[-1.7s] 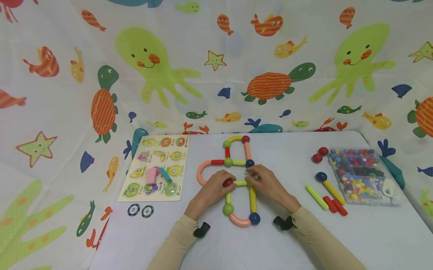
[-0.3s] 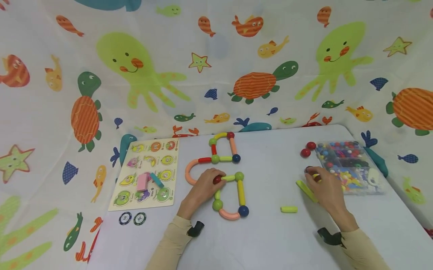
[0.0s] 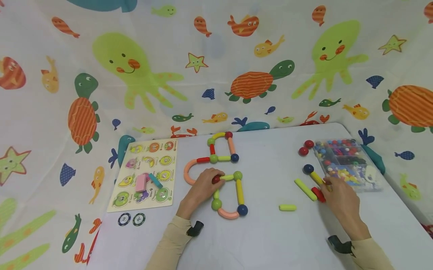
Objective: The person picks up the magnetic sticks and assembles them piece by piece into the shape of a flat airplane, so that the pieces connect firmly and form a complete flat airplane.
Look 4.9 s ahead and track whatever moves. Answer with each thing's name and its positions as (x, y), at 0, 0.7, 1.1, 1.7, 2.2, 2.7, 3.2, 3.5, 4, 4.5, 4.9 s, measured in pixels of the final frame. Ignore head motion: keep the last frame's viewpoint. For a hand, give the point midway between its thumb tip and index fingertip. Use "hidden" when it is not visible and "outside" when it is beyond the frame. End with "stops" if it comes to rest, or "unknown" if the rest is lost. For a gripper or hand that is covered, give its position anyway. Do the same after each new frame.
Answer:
long yellow magnetic stick: (320, 181) (319, 181) (319, 177) (315, 173) (323, 168) (296, 162) (259, 158) (250, 160) (249, 161) stops
right hand: (320, 185) (318, 187) (313, 179) (311, 175) (319, 172) (294, 158) (261, 161) (253, 163) (250, 164) stops

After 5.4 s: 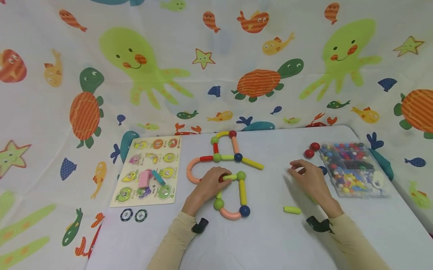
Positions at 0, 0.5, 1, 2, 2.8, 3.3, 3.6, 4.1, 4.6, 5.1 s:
long lime-green magnetic stick: (309, 191) (309, 190) (298, 182) (254, 175) (256, 173) stops
blue magnetic ball: (323, 170) (323, 170) (323, 170) (323, 170) (323, 170) (322, 170) (322, 171) (319, 171) (305, 166) (279, 165)
left hand: (228, 179) (233, 179) (232, 178) (232, 180) (232, 179) (232, 179) (232, 179) (235, 173) (248, 172) (253, 175)
right hand: (287, 169) (304, 193) (294, 184) (249, 178) (271, 172) (320, 166) (321, 167) (315, 171) (300, 167) (275, 166)

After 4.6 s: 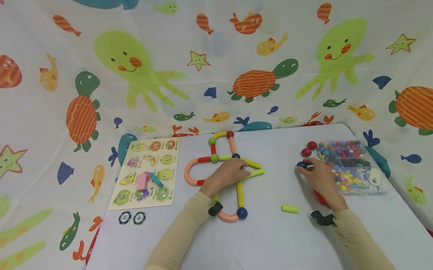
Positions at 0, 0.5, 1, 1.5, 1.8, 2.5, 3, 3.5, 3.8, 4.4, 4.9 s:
blue magnetic ball: (302, 165) (276, 165) (268, 165) stops
short red magnetic stick: (329, 200) (329, 200) (329, 200) (329, 200) (329, 200) (329, 200) (329, 200) (329, 200) (329, 200) (329, 199) (331, 191)
left hand: (245, 172) (251, 175) (251, 175) (250, 173) (250, 165) (249, 162) (249, 164) (246, 174) stops
right hand: (297, 166) (272, 166) (265, 166) (264, 167) (263, 167) (262, 166) (270, 163) (311, 172) (326, 187) (328, 204) (327, 195)

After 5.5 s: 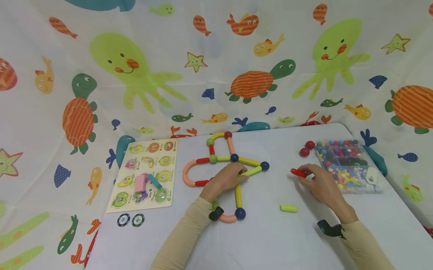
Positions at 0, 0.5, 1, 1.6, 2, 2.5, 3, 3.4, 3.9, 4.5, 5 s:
short red magnetic stick: (298, 173) (282, 163) (275, 162) stops
short red magnetic stick: (318, 194) (318, 194) (318, 194) (318, 194) (318, 194) (317, 194) (310, 187) (286, 172) (275, 169) stops
right hand: (297, 176) (280, 166) (273, 164) (278, 160) (301, 171) (315, 195) (306, 189) (282, 175) (272, 170) (287, 158) (304, 149)

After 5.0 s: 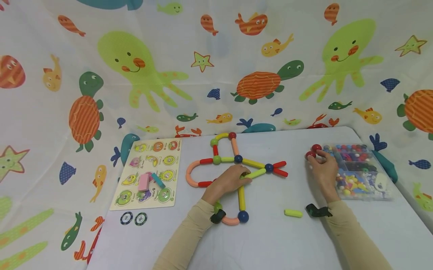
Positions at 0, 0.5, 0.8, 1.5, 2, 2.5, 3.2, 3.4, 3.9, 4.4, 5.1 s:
red magnetic ball: (311, 155) (309, 156) (302, 156) (291, 161) stops
red magnetic ball: (317, 149) (317, 149) (317, 149) (317, 149) (317, 149) (316, 149) (312, 153) (312, 156) (303, 171) (294, 176) (292, 178)
right hand: (310, 153) (308, 154) (300, 156) (289, 160) (287, 161) (308, 146) (308, 151) (309, 154) (300, 170) (290, 175) (290, 177)

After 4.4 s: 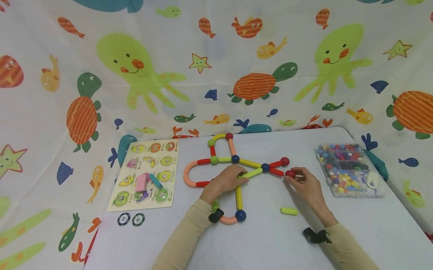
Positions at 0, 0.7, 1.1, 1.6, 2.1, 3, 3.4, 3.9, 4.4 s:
short lime-green magnetic stick: (289, 211) (289, 211) (289, 211) (290, 211) (290, 202) (291, 163) (288, 166) (286, 167) (285, 168)
right hand: (286, 174) (286, 176) (291, 187) (286, 210) (284, 205) (287, 164) (286, 166) (284, 168) (282, 168)

